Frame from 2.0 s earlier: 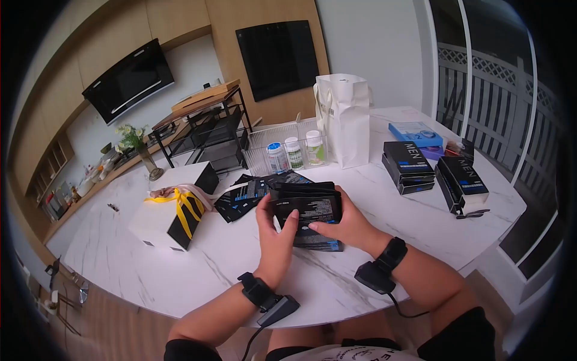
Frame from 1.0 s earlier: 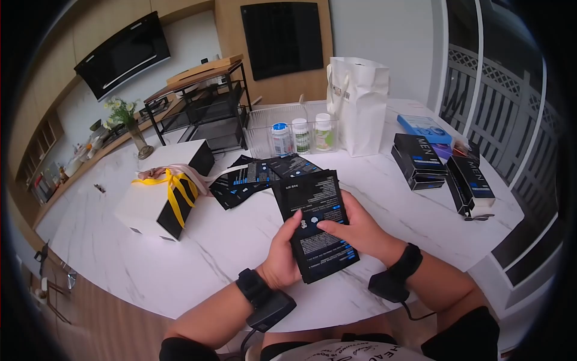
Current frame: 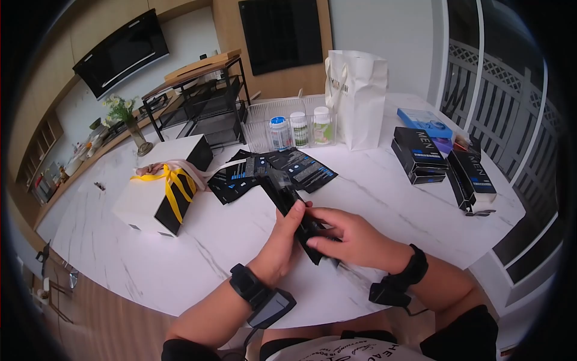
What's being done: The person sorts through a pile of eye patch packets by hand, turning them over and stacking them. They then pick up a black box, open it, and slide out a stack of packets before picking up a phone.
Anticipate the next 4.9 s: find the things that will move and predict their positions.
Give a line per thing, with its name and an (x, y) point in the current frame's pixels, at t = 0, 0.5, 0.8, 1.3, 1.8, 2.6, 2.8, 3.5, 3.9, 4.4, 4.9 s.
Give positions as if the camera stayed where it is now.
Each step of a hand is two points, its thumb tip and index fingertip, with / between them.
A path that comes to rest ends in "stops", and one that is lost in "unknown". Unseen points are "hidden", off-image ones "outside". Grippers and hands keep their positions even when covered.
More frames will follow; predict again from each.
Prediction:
stack of black eye patch packets: (293, 215) (252, 195) (248, 190) (264, 197) (288, 206) (293, 226) (294, 223) (278, 200) (295, 208) (302, 235) (312, 232)
black eye patch packet: hidden (332, 209) (347, 244) (346, 264) (346, 264) (346, 264) (346, 264) (346, 264) hidden hidden hidden
black eye patch packet: hidden hidden hidden hidden (333, 186) (305, 198) (308, 201) (346, 227) (344, 272) stops
black eye patch packet: hidden hidden hidden hidden hidden hidden hidden hidden (294, 208) (320, 193) (312, 186)
left hand: (290, 200)/(312, 203) (228, 174)/(267, 171) (212, 171)/(255, 162) (237, 184)/(279, 170) (217, 179)/(297, 173) (296, 199)/(306, 196) (293, 194)/(306, 196) (256, 183)/(275, 179) (279, 193)/(292, 193) (304, 205)/(315, 206) (313, 210)/(322, 204)
right hand: (313, 242)/(305, 213) (351, 188)/(341, 176) (342, 226)/(335, 229) (324, 208)/(320, 222) (370, 166)/(363, 150) (338, 195)/(343, 202) (342, 194)/(338, 195) (356, 227)/(341, 216) (345, 198)/(346, 195) (346, 189)/(341, 194) (330, 217)/(323, 201)

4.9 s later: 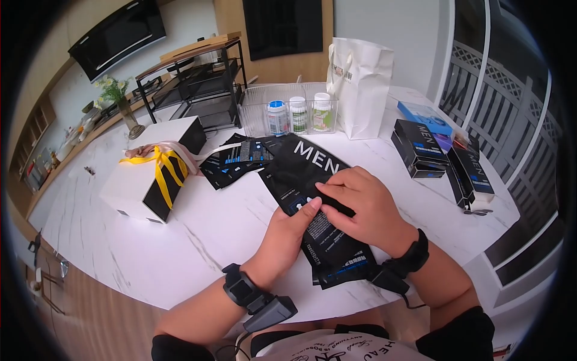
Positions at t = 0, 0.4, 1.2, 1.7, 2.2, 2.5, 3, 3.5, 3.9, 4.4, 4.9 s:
stack of black eye patch packets: (314, 221) (310, 220) (278, 184) (307, 207) (312, 217) (312, 210) (308, 222) (285, 192) (284, 193) (249, 177) (277, 186)
black eye patch packet: (316, 171) (325, 171) (349, 232) (358, 251) (358, 251) (358, 251) (358, 251) (358, 251) (358, 251) hidden hidden
black eye patch packet: hidden hidden (275, 184) (306, 205) (342, 156) (321, 163) (319, 177) (355, 178) (366, 242) (357, 237) (357, 237)
black eye patch packet: hidden hidden hidden hidden hidden hidden hidden (285, 192) (284, 193) (249, 177) (277, 186)
left hand: (316, 198)/(324, 192) (304, 191)/(312, 189) (258, 170)/(274, 165) (303, 191)/(313, 188) (308, 197)/(313, 196) (311, 195)/(315, 188) (305, 193)/(311, 188) (276, 175)/(284, 172) (275, 176)/(282, 171) (239, 166)/(241, 158) (260, 174)/(266, 168)
right hand: (333, 206)/(326, 189) (355, 178)/(356, 146) (348, 233)/(345, 203) (331, 205)/(347, 198) (373, 155)/(365, 149) (348, 192)/(340, 175) (353, 179)/(358, 145) (397, 164)/(390, 159) (349, 213)/(353, 212) (354, 176)/(347, 163) (328, 217)/(332, 197)

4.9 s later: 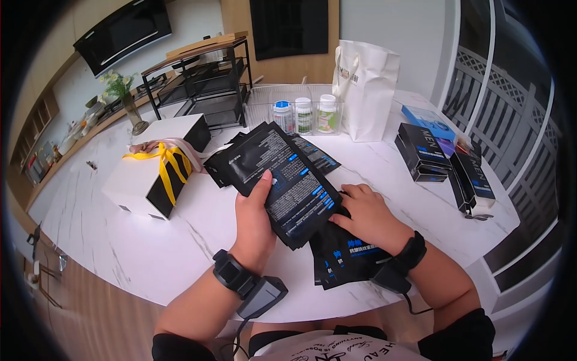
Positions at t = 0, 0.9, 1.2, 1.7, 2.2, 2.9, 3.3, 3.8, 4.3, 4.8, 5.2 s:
stack of black eye patch packets: (283, 185) (298, 198) (303, 204) (314, 220) (307, 210) (263, 176) (298, 197) (301, 206) (291, 201) (300, 201) (300, 199)
black eye patch packet: (283, 185) (301, 189) (368, 119) (323, 184) (355, 183) (351, 215) (357, 223) hidden hidden hidden hidden
black eye patch packet: hidden hidden hidden hidden hidden (267, 176) (300, 197) (319, 206) (331, 176) (357, 197) (361, 225)
left hand: (266, 173)/(273, 167) (287, 175)/(297, 177) (283, 176)/(302, 181) (267, 170)/(305, 175) (302, 194)/(313, 196) (235, 167)/(248, 160) (281, 180)/(293, 178) (278, 179)/(299, 182) (278, 179)/(291, 179) (291, 183)/(299, 183) (286, 180)/(295, 177)
right hand: (331, 218)/(336, 198) (341, 194)/(345, 198) (387, 154)/(383, 145) (381, 175)/(374, 179) (402, 148)/(381, 138) (355, 201)/(352, 190) (361, 181)/(353, 163) (354, 200)/(338, 196) (360, 172)/(352, 168) (353, 199)/(347, 167) (354, 214)/(354, 186)

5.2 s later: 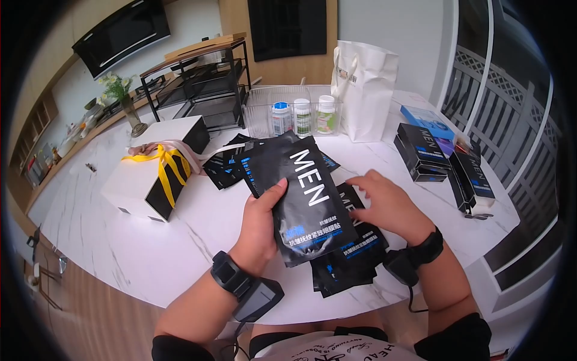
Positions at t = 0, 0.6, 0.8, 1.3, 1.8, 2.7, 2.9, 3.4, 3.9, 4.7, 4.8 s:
stack of black eye patch packets: (299, 200) (295, 200) (292, 200) (302, 200) (302, 203) (290, 200) (287, 197) (285, 189) (296, 195) (288, 191) (288, 191)
black eye patch packet: (304, 200) (315, 207) (321, 203) (356, 206) (364, 229) hidden hidden hidden hidden hidden hidden
black eye patch packet: hidden hidden hidden (311, 203) (311, 209) (341, 191) (328, 193) (328, 196) (387, 190) (360, 238) (360, 238)
left hand: (285, 181)/(294, 178) (301, 186)/(306, 182) (298, 184)/(307, 183) (278, 178)/(293, 178) (291, 183)/(298, 179) (281, 182)/(293, 180) (288, 182)/(296, 179) (289, 182)/(296, 176) (281, 178)/(291, 172) (275, 177)/(281, 170) (280, 179)/(284, 171)
right hand: (354, 215)/(353, 187) (335, 209)/(340, 184) (339, 199)/(344, 163) (356, 205)/(353, 175) (351, 190)/(350, 187) (360, 189)/(367, 187) (355, 195)/(358, 195) (353, 181)/(348, 168) (391, 176)/(396, 184) (349, 189)/(335, 172) (343, 201)/(322, 185)

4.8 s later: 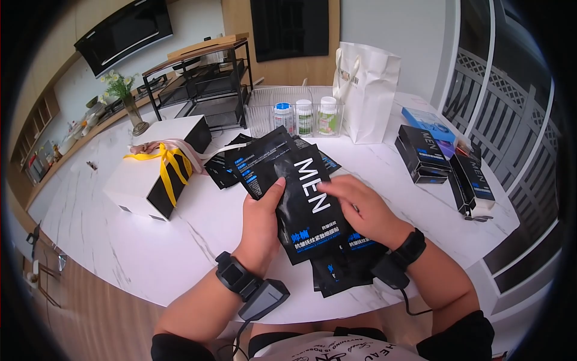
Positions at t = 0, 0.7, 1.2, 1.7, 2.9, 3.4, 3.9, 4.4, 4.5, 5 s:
stack of black eye patch packets: (290, 191) (284, 187) (285, 188) (286, 188) (339, 204) (345, 191) (347, 232) stops
black eye patch packet: (308, 203) (316, 205) (330, 195) (352, 221) hidden hidden hidden hidden hidden hidden
left hand: (282, 179)/(286, 171) (263, 174)/(293, 171) (295, 185)/(301, 181) (269, 176)/(285, 173) (285, 181)/(317, 178) (324, 203)/(324, 195) (295, 213)/(276, 202) (329, 217)/(320, 198) (320, 205)/(312, 192) (336, 226)/(337, 217)
right hand: (344, 201)/(323, 186) (338, 203)/(330, 183) (346, 187)/(343, 160) (358, 208)/(349, 193) (340, 213)/(346, 160) (362, 174)/(359, 150) (366, 211)/(387, 199) (352, 229)/(363, 212) (352, 229)/(366, 214) (358, 239)/(360, 220)

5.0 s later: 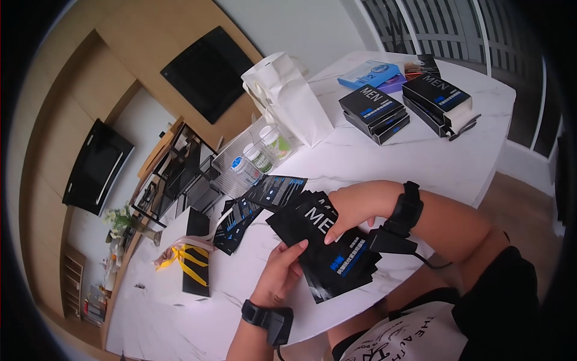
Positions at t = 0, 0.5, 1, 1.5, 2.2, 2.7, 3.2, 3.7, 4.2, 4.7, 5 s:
stack of black eye patch packets: (323, 242) (261, 221) (277, 231) (274, 229) (258, 221) (251, 220) (245, 221) (225, 224) (344, 280) (412, 245) (444, 218)
black MEN box: (437, 96) (437, 96) (437, 96) (437, 96) (437, 96) (434, 92) (431, 88) (352, 230) (388, 241) stops
left hand: (307, 243)/(310, 233) (260, 240)/(244, 227) (276, 243)/(254, 226) (281, 246)/(254, 228) (278, 237)/(265, 220) (268, 237)/(259, 221) (263, 237)/(258, 224) (242, 240)/(240, 223) (369, 316)/(365, 285) outside unknown
right hand: (332, 244)/(336, 220) (287, 233)/(282, 206) (291, 236)/(281, 210) (302, 238)/(288, 205) (332, 147)/(341, 137) (442, 113)/(458, 120) (456, 101)/(460, 104) (388, 284)/(390, 279) (374, 322)/(375, 284) (453, 270)/(459, 235) (480, 254)/(480, 220)

